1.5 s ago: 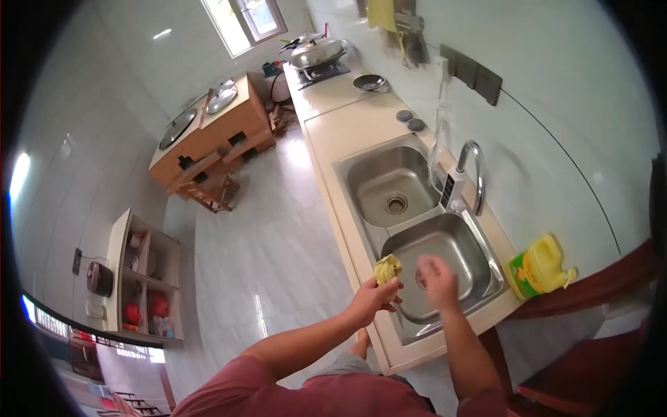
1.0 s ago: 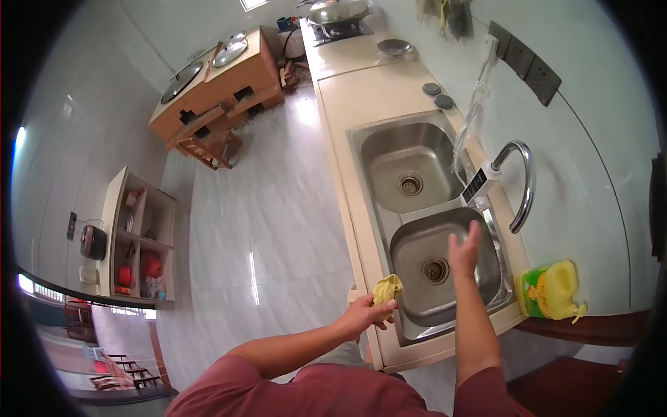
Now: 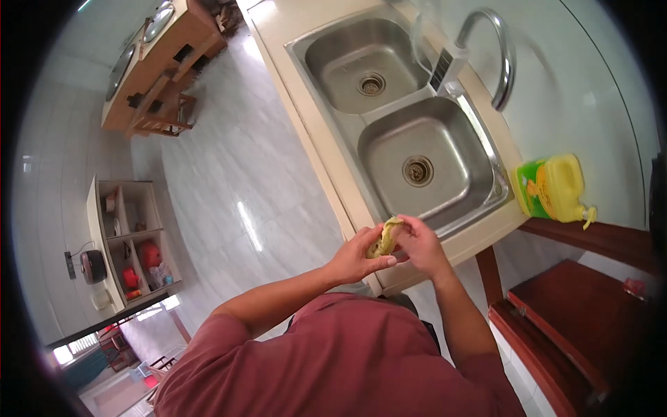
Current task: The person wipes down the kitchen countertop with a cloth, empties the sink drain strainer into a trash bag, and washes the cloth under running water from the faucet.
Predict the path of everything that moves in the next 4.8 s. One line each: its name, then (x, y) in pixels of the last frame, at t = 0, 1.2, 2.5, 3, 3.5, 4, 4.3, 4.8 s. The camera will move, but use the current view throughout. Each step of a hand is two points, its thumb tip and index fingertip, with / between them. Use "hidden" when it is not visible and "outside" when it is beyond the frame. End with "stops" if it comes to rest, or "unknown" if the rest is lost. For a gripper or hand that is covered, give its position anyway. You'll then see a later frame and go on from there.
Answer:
yellow cleaning cloth: (388, 238) (420, 325) (522, 238) (527, 221) (526, 222) (520, 220) (521, 219) (514, 220)
left hand: (392, 260)/(388, 226) (405, 336)/(411, 306) (516, 225)/(508, 205) (514, 236)/(523, 222) (518, 243)/(528, 231) (509, 242)/(516, 224) (509, 226)/(518, 210) (470, 258)/(478, 247)
right hand: (395, 226)/(398, 218) (433, 308)/(434, 302) (542, 238)/(544, 229) (521, 250)/(534, 232) (534, 238)/(542, 221) (518, 244)/(530, 223) (517, 246)/(528, 226) (483, 259)/(506, 226)

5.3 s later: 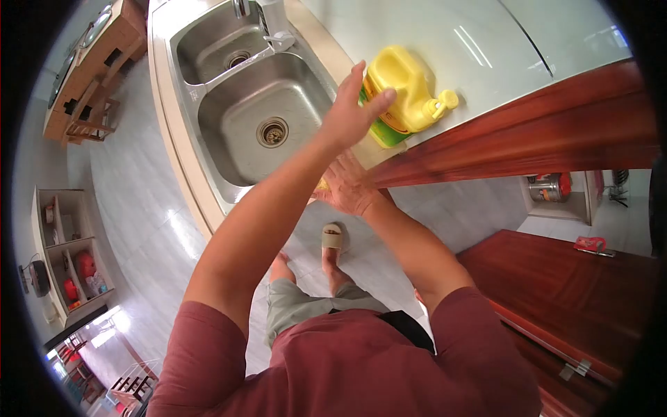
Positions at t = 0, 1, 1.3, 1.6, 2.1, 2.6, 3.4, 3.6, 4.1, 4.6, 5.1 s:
yellow cleaning cloth: (322, 187) (310, 169) (227, 215) (215, 227) (199, 207) (183, 168) (156, 54) (158, 37) (155, 28) (155, 7) outside
left hand: (390, 94)/(361, 64) (191, 274)/(186, 265) (222, 306)/(223, 300) (216, 314)/(215, 308) (166, 331)/(167, 327) (179, 351)/(181, 349) (100, 232)/(103, 231) (101, 219)/(104, 219) (84, 137)/(86, 139) (92, 107)/(95, 109) (97, 80)/(99, 84)
right hand: (312, 194)/(319, 154) (311, 207)/(298, 161) (231, 252)/(213, 210) (211, 264)/(206, 215) (195, 220)/(193, 189) (179, 180)/(179, 152) (148, 65)/(158, 45) (146, 50)/(158, 30) (146, 41)/(157, 22) (155, 3)/outside (143, 9)/outside

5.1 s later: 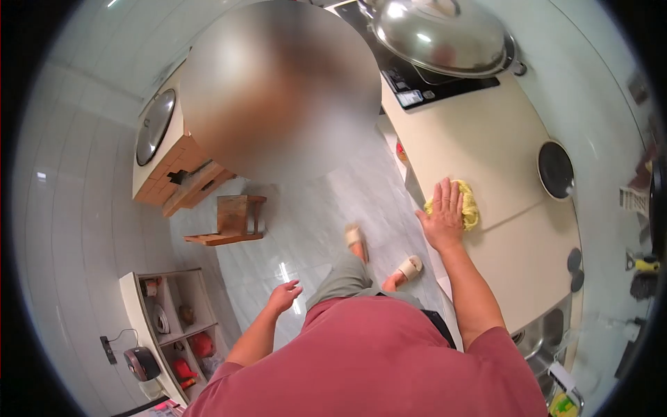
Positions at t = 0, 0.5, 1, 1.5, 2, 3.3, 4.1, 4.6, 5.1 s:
yellow cleaning cloth: (455, 205) (449, 169) (429, 121) (440, 122) (498, 175) (543, 242) (503, 330) (492, 405) (516, 388)
left hand: (302, 289)/(298, 282) (295, 200)/(294, 198) (299, 187)/(297, 185) (287, 211)/(287, 207) (297, 192)/(301, 183) (447, 147)/(457, 133) (447, 147)/(453, 131) (464, 331)/(501, 312) (467, 341)/(497, 341)
right hand: (420, 212)/(441, 184) (421, 175)/(442, 154) (410, 119)/(432, 103) (426, 120)/(445, 105) (477, 166)/(500, 161) (538, 226)/(556, 233) (488, 323)/(505, 329) (499, 392)/(499, 408) (522, 382)/(516, 389)

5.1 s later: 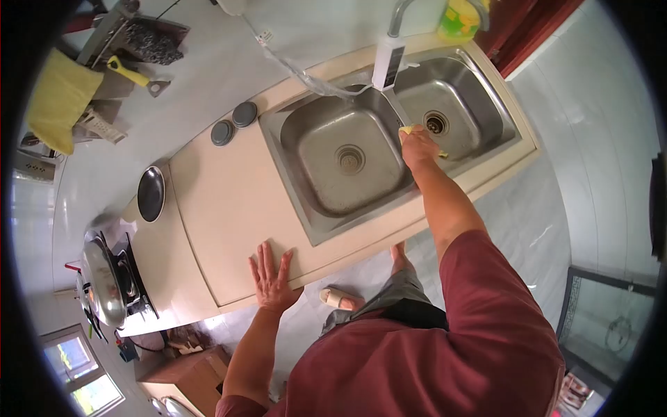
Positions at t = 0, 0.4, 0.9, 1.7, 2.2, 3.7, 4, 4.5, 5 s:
yellow cleaning cloth: (415, 137) (389, 112) (298, 144) (412, 194) (516, 133) (395, 107) (415, 158) (444, 156) (440, 155)
right hand: (402, 133)/(418, 135) (385, 92)/(398, 108) (295, 123)/(298, 122) (428, 220)/(417, 201) (504, 135)/(504, 124) (406, 106)/(400, 99) (428, 138)/(422, 134) (442, 150)/(442, 147) (407, 61)/(408, 55)

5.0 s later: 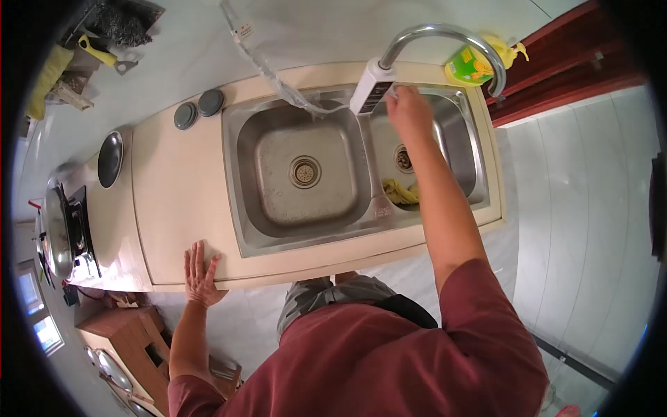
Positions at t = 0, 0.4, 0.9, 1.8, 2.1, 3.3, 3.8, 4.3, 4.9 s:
white faucet handle: (393, 93) (389, 103) (386, 108) (386, 108) (386, 108) (385, 112) (383, 105) (396, 96) (396, 96)
left hand: (226, 282)/(218, 254) (227, 285)/(219, 254) (374, 231)/(371, 212) (393, 195)/(390, 174) stops
right hand: (392, 96)/(397, 90) (388, 122)/(390, 116) (446, 121)/(439, 126) (410, 164)/(408, 162) (410, 164)/(410, 165) (389, 100)/(383, 108) (388, 111)/(385, 126) (404, 98)/(403, 113) (408, 172)/(409, 169)

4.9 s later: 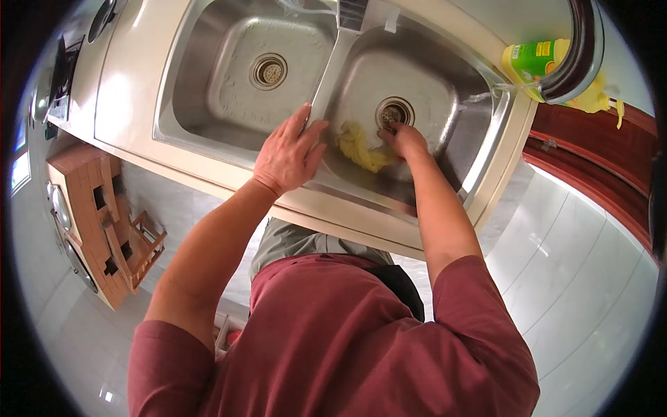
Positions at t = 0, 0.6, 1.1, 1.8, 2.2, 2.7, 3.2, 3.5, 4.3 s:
metal sink drain strainer: (393, 116) (378, 111) (379, 106) (362, 115) (324, 135) stops
left hand: (319, 145)/(324, 123) (319, 146)/(325, 123) (318, 145)/(324, 123) (325, 153)/(322, 112) (314, 160)/(313, 111) (313, 162)/(312, 114) (313, 161)/(312, 114) (314, 162)/(312, 114) (321, 161)/(310, 115)
right hand: (382, 132)/(390, 130) (380, 126)/(386, 123) (380, 123)/(383, 117) (371, 139)/(372, 132) (336, 169)/(324, 155) (340, 166)/(325, 144) (339, 163)/(324, 137) (343, 156)/(322, 134) (340, 161)/(347, 131)

